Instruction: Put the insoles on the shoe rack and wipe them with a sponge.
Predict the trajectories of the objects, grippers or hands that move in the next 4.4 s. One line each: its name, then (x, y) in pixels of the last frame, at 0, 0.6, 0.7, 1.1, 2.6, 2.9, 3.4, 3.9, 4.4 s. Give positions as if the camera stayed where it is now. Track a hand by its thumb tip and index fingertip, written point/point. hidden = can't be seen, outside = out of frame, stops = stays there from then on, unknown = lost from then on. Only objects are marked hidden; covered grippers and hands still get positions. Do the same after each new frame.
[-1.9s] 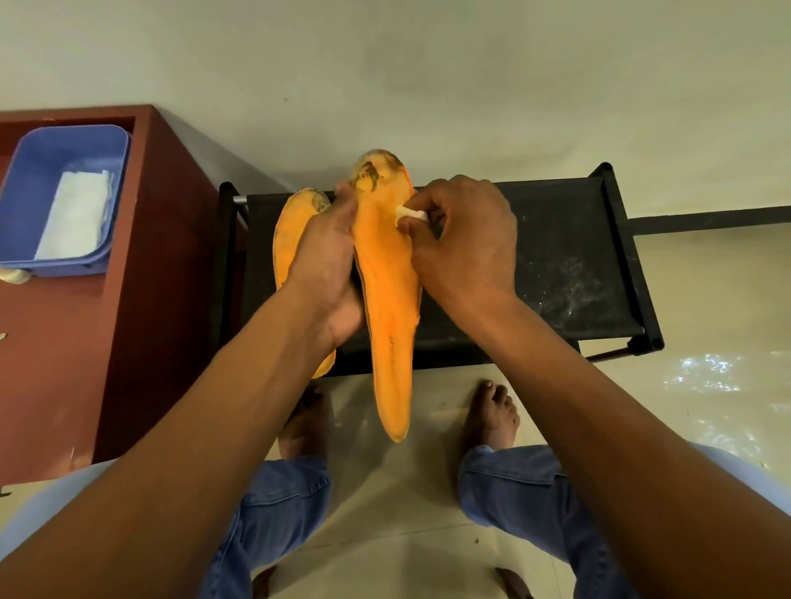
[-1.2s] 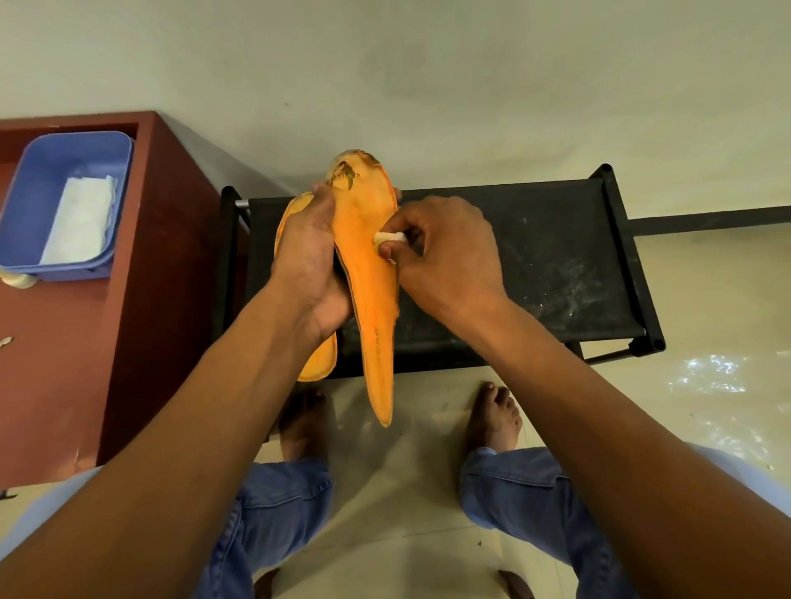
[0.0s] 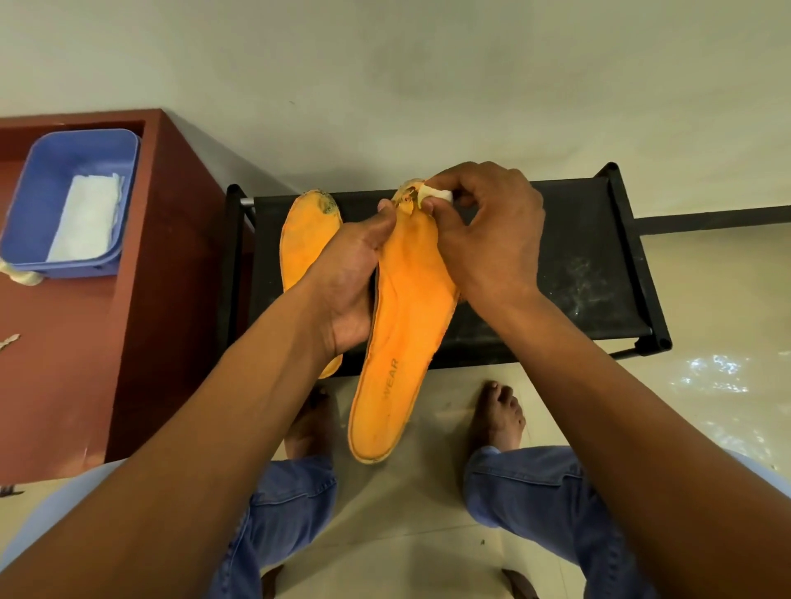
orange insole with brown underside: (405, 315) (380, 287) (393, 292) (402, 291) (322, 234) (324, 232) (368, 237) (358, 223) (381, 240)
small white and yellow sponge: (434, 194) (379, 239) (397, 225) (421, 206) (351, 259) (354, 257) (387, 226) (358, 252) (398, 226)
left hand: (389, 202)/(433, 223) (339, 187)/(400, 209) (357, 193)/(413, 213) (364, 192)/(413, 208) (266, 165)/(329, 154) (256, 155)/(331, 159) (350, 178)/(407, 199) (330, 181)/(389, 201) (355, 196)/(407, 209)
right hand: (429, 187)/(432, 182) (368, 239)/(375, 236) (386, 224)/(394, 222) (413, 206)/(418, 197) (344, 269)/(348, 259) (347, 265)/(351, 257) (378, 228)/(387, 224) (351, 259)/(354, 250) (387, 225)/(396, 225)

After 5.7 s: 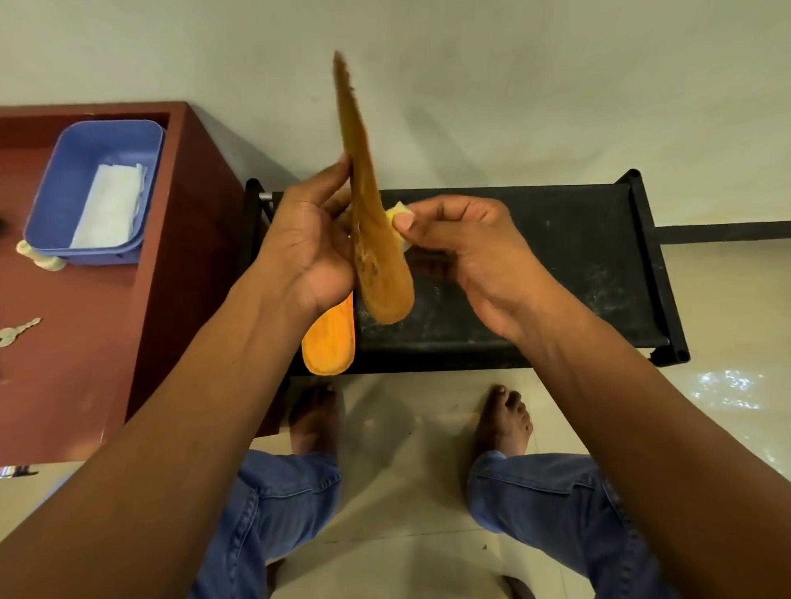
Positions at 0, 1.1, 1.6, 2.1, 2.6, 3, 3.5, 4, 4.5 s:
orange insole with brown underside: (368, 210) (352, 200) (386, 207) (390, 209) (369, 210) (390, 212) (373, 210) (374, 209) (370, 199)
small white and yellow sponge: (399, 220) (375, 247) (395, 235) (397, 229) (375, 260) (394, 229) (380, 252) (375, 255) (404, 229)
left hand: (354, 161)/(378, 186) (305, 166)/(385, 168) (346, 178)/(416, 197) (362, 182)/(422, 204) (331, 173)/(392, 194) (366, 188)/(429, 209) (333, 172)/(396, 187) (337, 177)/(402, 192) (332, 167)/(401, 166)
right hand: (401, 226)/(396, 227) (369, 255)/(372, 240) (387, 240)/(385, 229) (391, 232)/(393, 224) (368, 264)/(368, 256) (388, 235)/(390, 225) (371, 254)/(376, 247) (369, 259)/(368, 250) (395, 230)/(398, 222)

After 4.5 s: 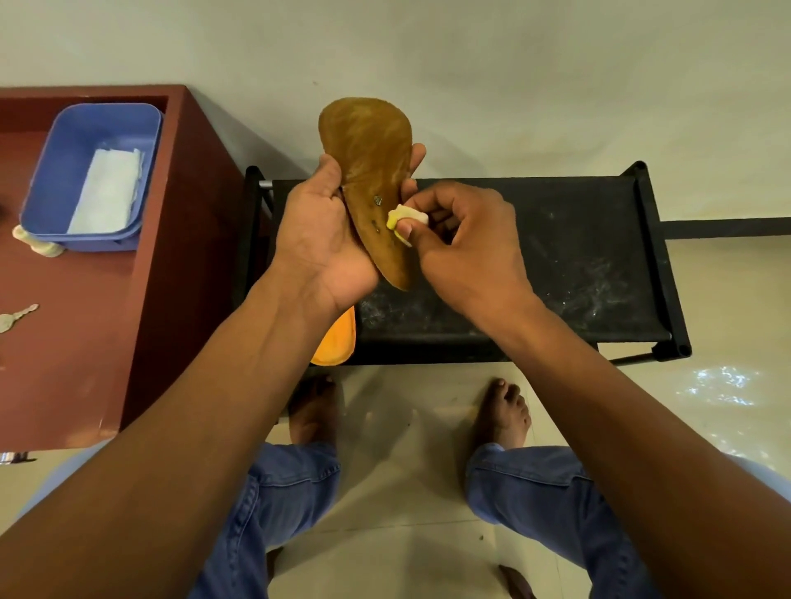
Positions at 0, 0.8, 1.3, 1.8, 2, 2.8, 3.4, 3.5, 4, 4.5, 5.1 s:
orange insole with brown underside: (373, 188) (405, 200) (379, 214) (406, 241) (391, 245) (391, 251) (411, 248) (402, 249) (401, 248) (364, 219) (357, 223)
small white and yellow sponge: (407, 219) (439, 185) (402, 223) (432, 198) (405, 212) (387, 222) (419, 205) (407, 213) (407, 211) (365, 240) (365, 249)
left hand: (335, 155)/(405, 154) (362, 172)/(424, 176) (347, 142)/(420, 168) (390, 171)/(446, 199) (377, 174)/(438, 194) (365, 177)/(430, 197) (389, 188)/(448, 204) (377, 188)/(439, 206) (377, 186)/(438, 204) (328, 179)/(388, 190) (319, 179)/(376, 195)
right hand: (398, 220)/(401, 211) (435, 180)/(439, 175) (401, 220)/(395, 217) (428, 194)/(428, 196) (397, 212)/(398, 206) (381, 226)/(380, 219) (409, 210)/(412, 203) (396, 218)/(397, 210) (397, 214)/(403, 207) (352, 248)/(363, 245) (359, 258)/(368, 257)

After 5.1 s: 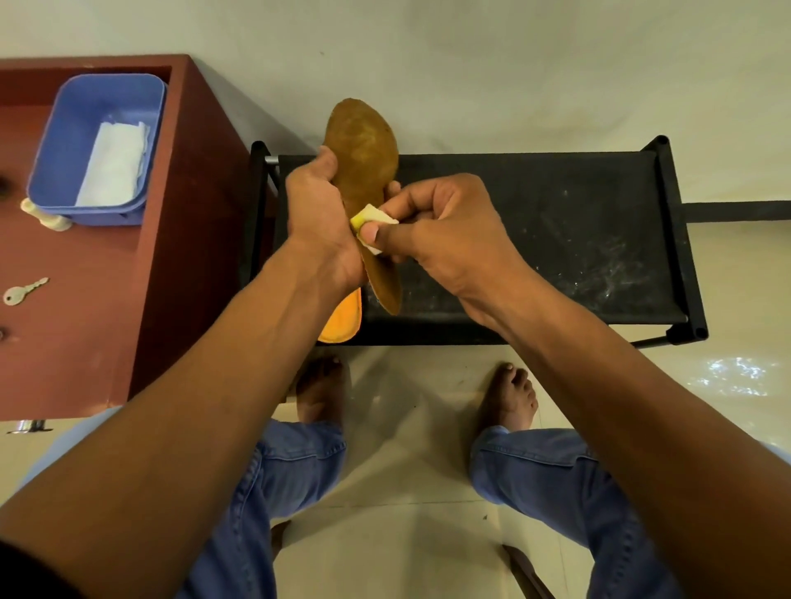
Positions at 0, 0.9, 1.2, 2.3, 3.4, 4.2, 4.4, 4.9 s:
orange insole with brown underside: (365, 198) (364, 194) (405, 223) (418, 202) (395, 194) (436, 214) (419, 229) (383, 255)
small white and yellow sponge: (372, 222) (367, 235) (405, 184) (456, 167) (414, 194) (489, 156) (469, 174) (408, 206)
left hand: (326, 151)/(385, 169) (332, 140)/(382, 156) (376, 153)/(440, 168) (372, 153)/(436, 158) (358, 147)/(429, 159) (403, 157)/(456, 170) (388, 135)/(444, 160) (353, 147)/(387, 131)
right hand: (366, 231)/(375, 231) (362, 245)/(372, 246) (393, 189)/(403, 190) (447, 163)/(456, 160) (404, 195)/(413, 193) (480, 153)/(489, 150) (459, 171)/(463, 171) (396, 211)/(403, 203)

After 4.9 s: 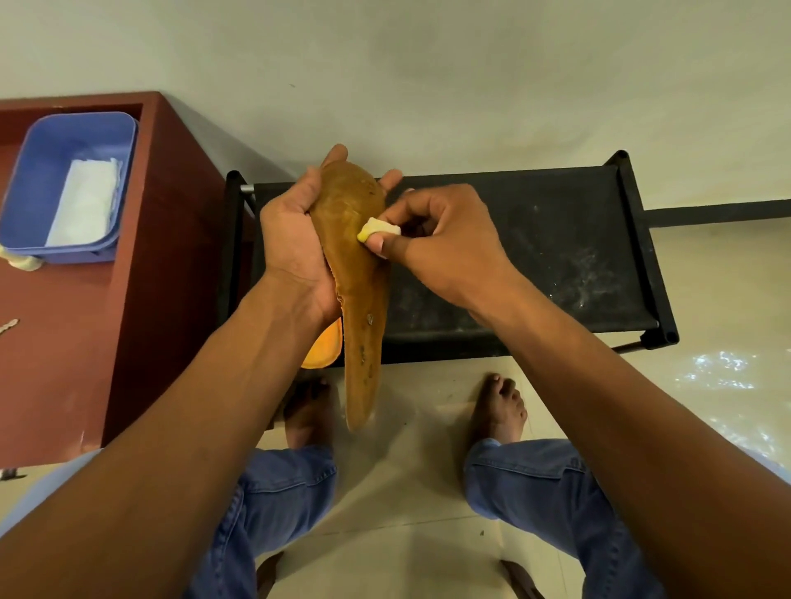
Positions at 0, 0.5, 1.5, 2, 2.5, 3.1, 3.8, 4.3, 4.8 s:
orange insole with brown underside: (358, 278) (377, 280) (378, 266) (373, 273) (381, 276) (407, 276) (392, 271) (358, 261) (401, 253)
small white and yellow sponge: (378, 230) (397, 209) (397, 205) (369, 220) (372, 217) (401, 191) (389, 201) (352, 228) (408, 180)
left hand: (322, 175)/(356, 157) (344, 175)/(408, 189) (331, 172)/(400, 172) (316, 178)/(391, 180) (323, 180)/(396, 189) (365, 185)/(436, 201) (346, 180)/(420, 189) (305, 169)/(373, 155) (353, 171)/(420, 180)
right hand: (367, 235)/(373, 227) (390, 204)/(404, 198) (388, 211)/(395, 196) (358, 228)/(367, 216) (364, 226)/(366, 212) (395, 197)/(396, 191) (386, 204)/(392, 198) (346, 235)/(353, 224) (403, 181)/(411, 172)

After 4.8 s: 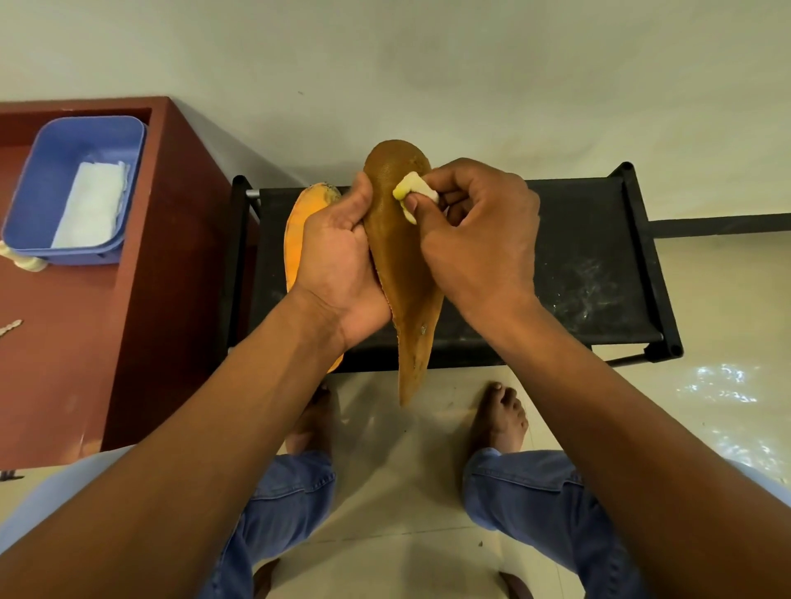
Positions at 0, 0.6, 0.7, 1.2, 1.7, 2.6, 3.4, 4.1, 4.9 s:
orange insole with brown underside: (405, 262) (366, 266) (376, 267) (400, 294) (396, 307) (403, 308) (410, 318) (396, 321) (378, 306)
small white and yellow sponge: (414, 189) (372, 239) (381, 232) (390, 208) (374, 219) (400, 203) (406, 205) (378, 215) (357, 237)
left hand: (360, 179)/(426, 189) (308, 173)/(387, 173) (323, 177)/(397, 181) (344, 176)/(399, 175) (365, 184)/(398, 195) (366, 200)/(416, 195) (377, 211)/(441, 222) (352, 195)/(406, 202) (321, 182)/(364, 176)
right hand: (409, 190)/(418, 181) (364, 246)/(370, 238) (373, 238)/(378, 230) (382, 218)/(387, 213) (368, 223)/(372, 216) (391, 207)/(393, 205) (400, 208)/(401, 209) (370, 222)/(375, 219) (351, 246)/(356, 236)

